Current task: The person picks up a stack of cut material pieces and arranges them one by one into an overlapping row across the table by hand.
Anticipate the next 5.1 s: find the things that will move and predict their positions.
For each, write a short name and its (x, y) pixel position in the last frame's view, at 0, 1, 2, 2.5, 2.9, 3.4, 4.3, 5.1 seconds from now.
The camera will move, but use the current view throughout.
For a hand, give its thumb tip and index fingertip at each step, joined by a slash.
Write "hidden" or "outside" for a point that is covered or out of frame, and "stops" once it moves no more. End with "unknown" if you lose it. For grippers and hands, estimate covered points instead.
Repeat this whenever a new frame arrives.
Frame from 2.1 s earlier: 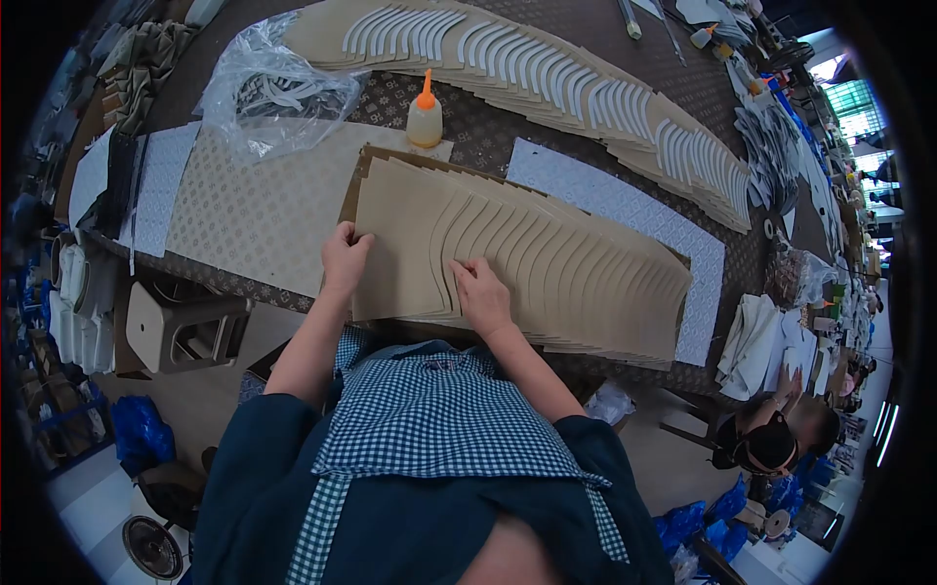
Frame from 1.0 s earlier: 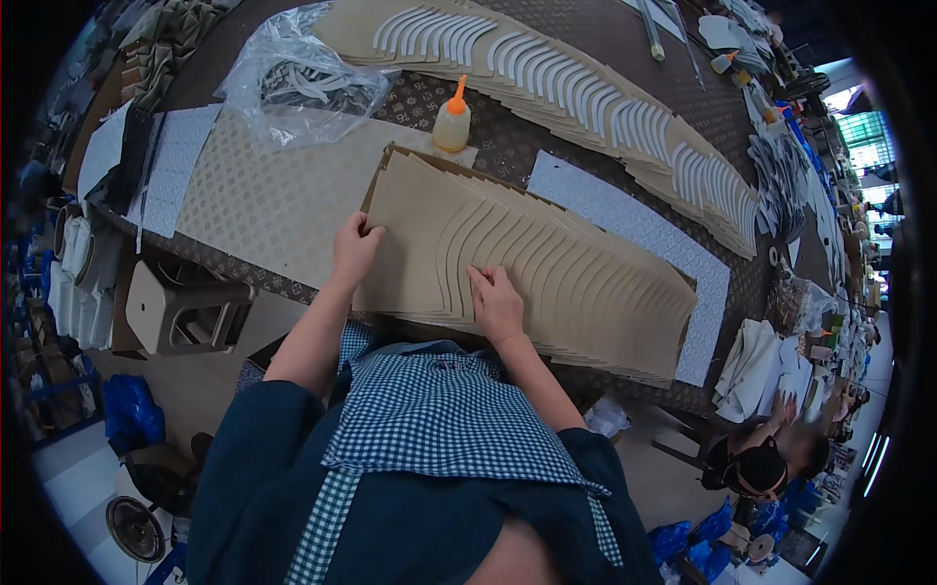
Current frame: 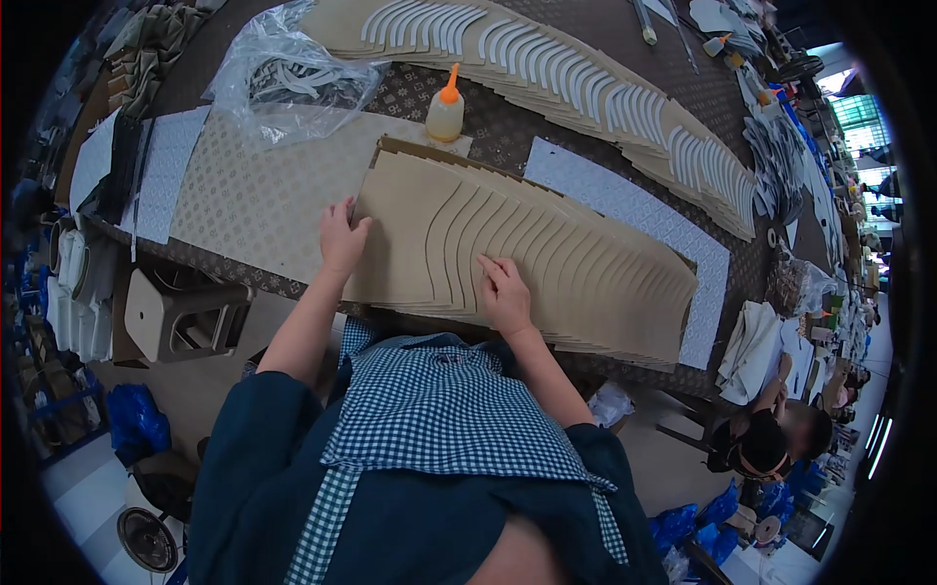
left hand: (364, 221)/(352, 201) (377, 234)/(375, 203) (448, 287)/(471, 273) (465, 316)/(490, 303) (423, 312)/(435, 291) (375, 412)/(373, 408) (378, 419)/(376, 416) (304, 381)/(303, 381)
right hand: (485, 278)/(481, 260) (498, 294)/(498, 281) (504, 326)/(506, 304) (505, 330)/(505, 307) (502, 330)/(505, 325) (483, 321)/(485, 320) (450, 182)/(462, 178) (452, 187)/(462, 187)

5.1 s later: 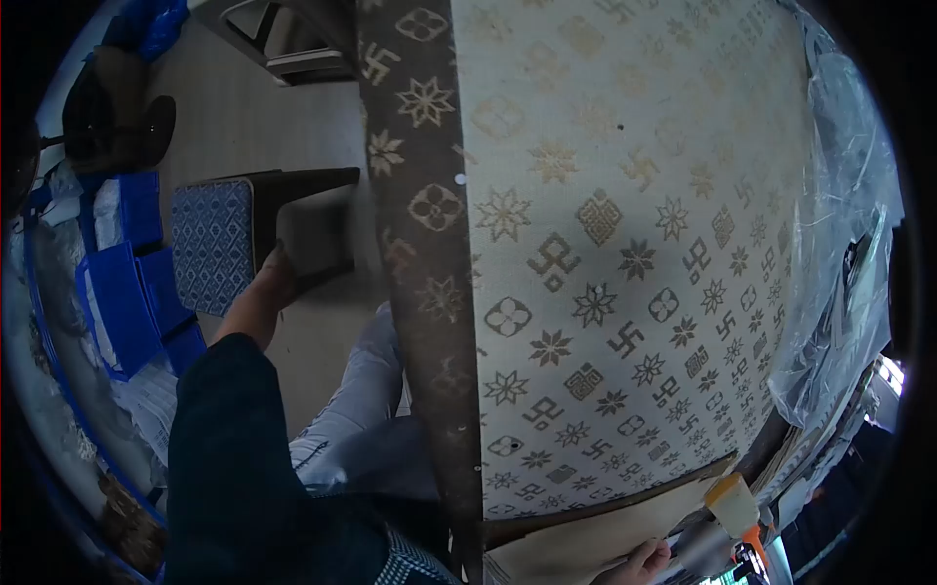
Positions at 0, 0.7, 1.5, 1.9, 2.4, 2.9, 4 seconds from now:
left hand: (283, 268)/(282, 261) (364, 341)/(362, 334) (388, 340)/(385, 333) (310, 250)/(316, 248) outside/(709, 583) outside outside
right hand: (652, 532)/(650, 532) (649, 547)/(649, 545) (642, 558)/(660, 553) outside outside outside outside

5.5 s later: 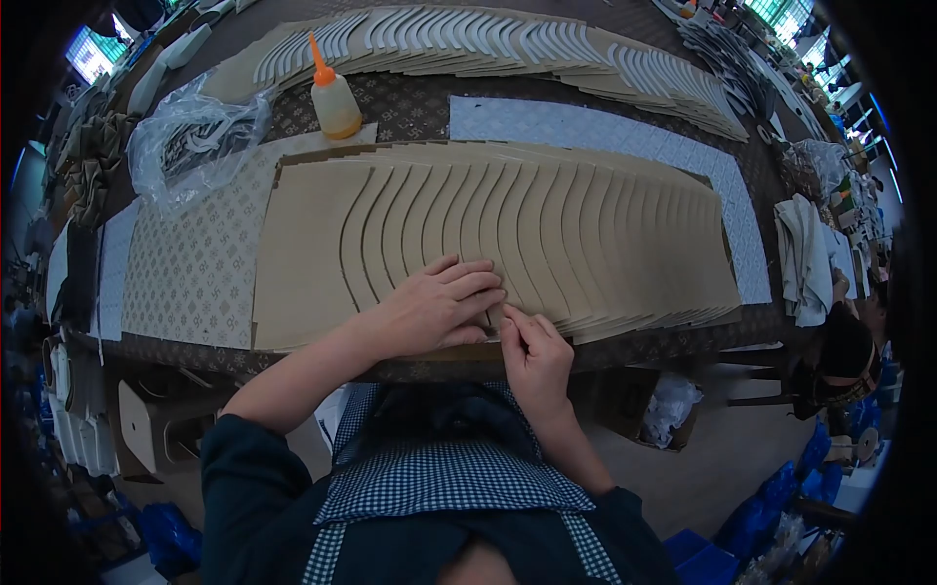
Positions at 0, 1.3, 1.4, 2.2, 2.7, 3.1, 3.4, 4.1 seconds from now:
left hand: (481, 339)/(501, 294) (498, 351)/(523, 304) (499, 351)/(523, 305) (390, 299)/(396, 247) (362, 353)/(355, 302) (398, 362)/(404, 315) (397, 365)/(404, 318) (365, 352)/(343, 294)
right hand: (509, 324)/(508, 308) (545, 329)/(550, 309) (544, 327)/(549, 307) (551, 336)/(551, 317) (414, 351)/(422, 312) (415, 349)/(425, 311) (417, 349)/(424, 314) (411, 361)/(405, 321)

